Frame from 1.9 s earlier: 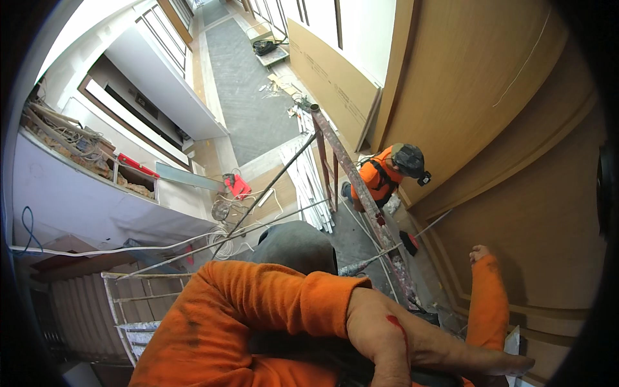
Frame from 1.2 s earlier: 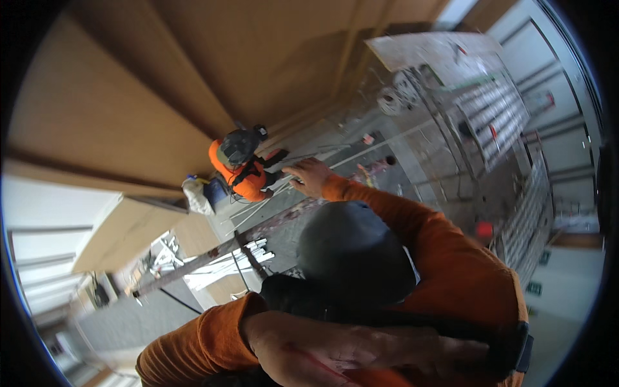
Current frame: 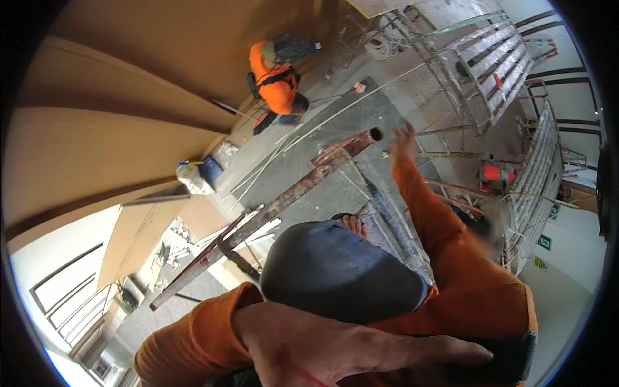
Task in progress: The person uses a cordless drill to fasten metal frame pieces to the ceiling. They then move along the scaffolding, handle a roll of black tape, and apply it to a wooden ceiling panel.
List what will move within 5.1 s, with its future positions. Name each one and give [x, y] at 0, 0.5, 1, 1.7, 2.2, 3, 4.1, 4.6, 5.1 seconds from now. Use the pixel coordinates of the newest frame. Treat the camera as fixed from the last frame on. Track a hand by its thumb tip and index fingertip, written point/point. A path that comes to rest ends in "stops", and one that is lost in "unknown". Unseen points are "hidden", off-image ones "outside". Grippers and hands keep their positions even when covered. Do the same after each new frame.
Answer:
left hand: outside/[500, 345] outside/[505, 360] outside/[533, 340] [156, 156]/[274, 88] outside/[503, 331] outside/[532, 349] outside/[521, 374] outside outside
right hand: [392, 133]/[401, 124] [401, 203]/[403, 205] [399, 205]/[398, 207] [399, 200]/[401, 201] [399, 205]/[400, 206] [394, 205]/[393, 207] [402, 187]/[410, 185] [497, 138]/[509, 136] [506, 155]/[517, 149]

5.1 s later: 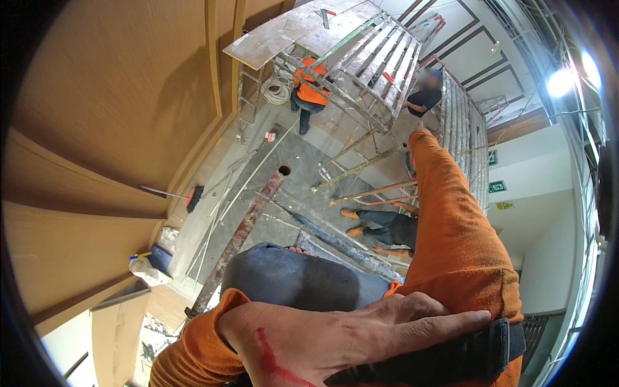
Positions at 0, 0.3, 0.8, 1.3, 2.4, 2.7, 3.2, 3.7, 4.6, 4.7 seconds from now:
roll of black tape: hidden hidden hidden hidden hidden hidden hidden [255, 99] [101, 350] [99, 363]
left hand: outside/[481, 321] outside/[485, 311] outside/[495, 279] [389, 328]/[418, 232] [191, 261]/[212, 277] [191, 261]/[212, 275] [205, 263]/[215, 272] [140, 294]/[145, 289] outside/[127, 384] unknown
right hand: [412, 137]/[421, 128] [415, 141]/[424, 132] [412, 147]/[422, 140] [412, 153]/[421, 148] [410, 161]/[416, 161] [409, 156]/[415, 156] [412, 149]/[416, 149] [263, 108]/[258, 101] [105, 346]/[90, 339] [107, 360]/[93, 354]

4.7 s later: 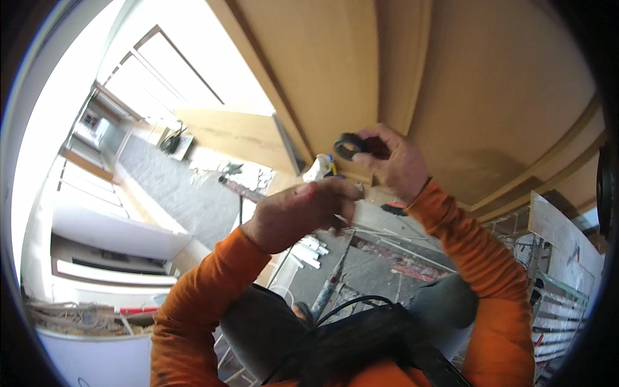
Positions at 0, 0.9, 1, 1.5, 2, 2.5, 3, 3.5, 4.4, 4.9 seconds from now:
roll of black tape: [350, 146] [346, 162] [345, 164] [342, 175] [386, 143] [471, 119] [381, 168] [381, 172] [400, 157] [418, 156]
left hand: [313, 179]/[351, 183] [261, 105]/[287, 106] [262, 105]/[287, 104] [290, 129]/[342, 133] [300, 118]/[366, 114] [325, 219]/[453, 198] outside [384, 375]/[432, 350] [359, 148]/[381, 132] [315, 131]/[366, 130]
right hand: [360, 159]/[359, 141] [304, 144]/[304, 140] [306, 153]/[310, 149] [336, 214]/[354, 169] [380, 171]/[392, 153] [490, 98]/[465, 119] [374, 192]/[386, 184] [378, 196]/[388, 175] [393, 188]/[409, 164] [404, 163]/[406, 153]

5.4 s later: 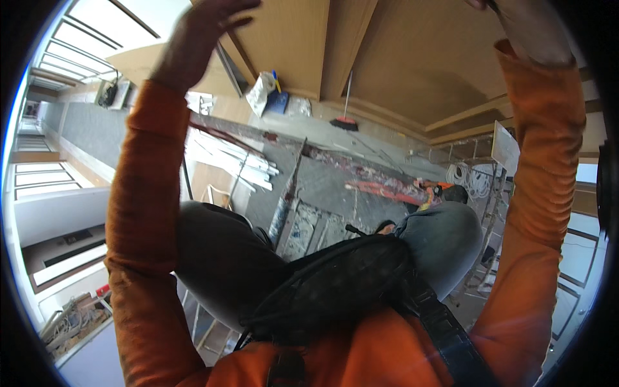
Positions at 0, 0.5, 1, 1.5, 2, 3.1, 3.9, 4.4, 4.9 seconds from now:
roll of black tape: [491, 5] [401, 80] [356, 65] [343, 77] [298, 48] hidden [285, 7] [314, 41] [338, 56]
left hand: outside [276, 46]/[258, 10] [305, 35]/outside [286, 36]/[288, 24] outside [335, 22]/[336, 26] [319, 65]/[315, 31] [300, 32]/outside [286, 32]/outside
right hand: outside [377, 50]/[375, 55] [321, 19]/[328, 40] [314, 33]/[326, 44] [267, 53]/[284, 50] outside outside [343, 27]/[330, 14] [393, 8]/[332, 33]

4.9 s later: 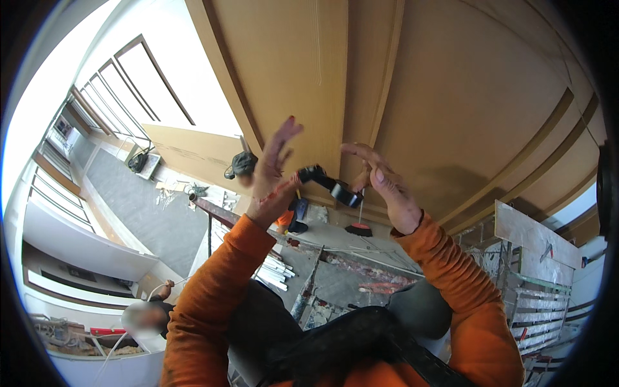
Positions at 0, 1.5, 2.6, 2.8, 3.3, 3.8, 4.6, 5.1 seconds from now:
roll of black tape: [345, 195] [337, 223] [337, 191] [330, 190] [335, 189] [343, 189] [333, 173] [347, 193]
left hand: [314, 173]/[291, 122] [320, 200]/[359, 205] [343, 209]/[338, 170] [337, 184]/[317, 149] [340, 206]/[313, 151] [321, 170]/[316, 141] [332, 199]/[335, 168] [341, 220]/[353, 184]
right hand: [376, 163]/[343, 177] [347, 177]/[328, 176] [352, 167]/[334, 165] [356, 181]/[335, 165] [362, 158]/[337, 158] [365, 160]/[340, 158] [353, 164]/[338, 156] [366, 196]/[341, 198]

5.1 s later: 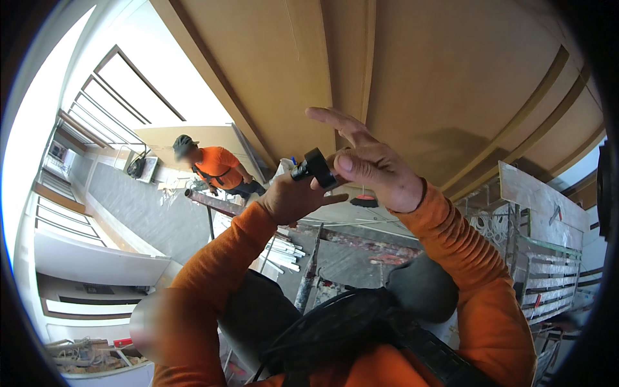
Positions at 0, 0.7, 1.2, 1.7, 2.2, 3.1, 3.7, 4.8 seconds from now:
roll of black tape: [320, 167] [306, 168] [319, 155] [320, 178] [320, 152] [306, 176] [306, 197] [322, 169]
left hand: [331, 196]/[338, 156] [275, 146]/[275, 109] [318, 167]/[331, 161] [298, 178]/[345, 163] [313, 183]/[328, 191] [308, 166]/[321, 130] [310, 196]/[336, 153] [297, 156]/[305, 149]
right hand: [339, 168]/[317, 174] [319, 169]/[311, 172] [355, 121]/[319, 115] [331, 147]/[311, 161] [344, 135]/[325, 132] [310, 198]/[314, 173] [309, 218]/[303, 196] [337, 148]/[330, 171]

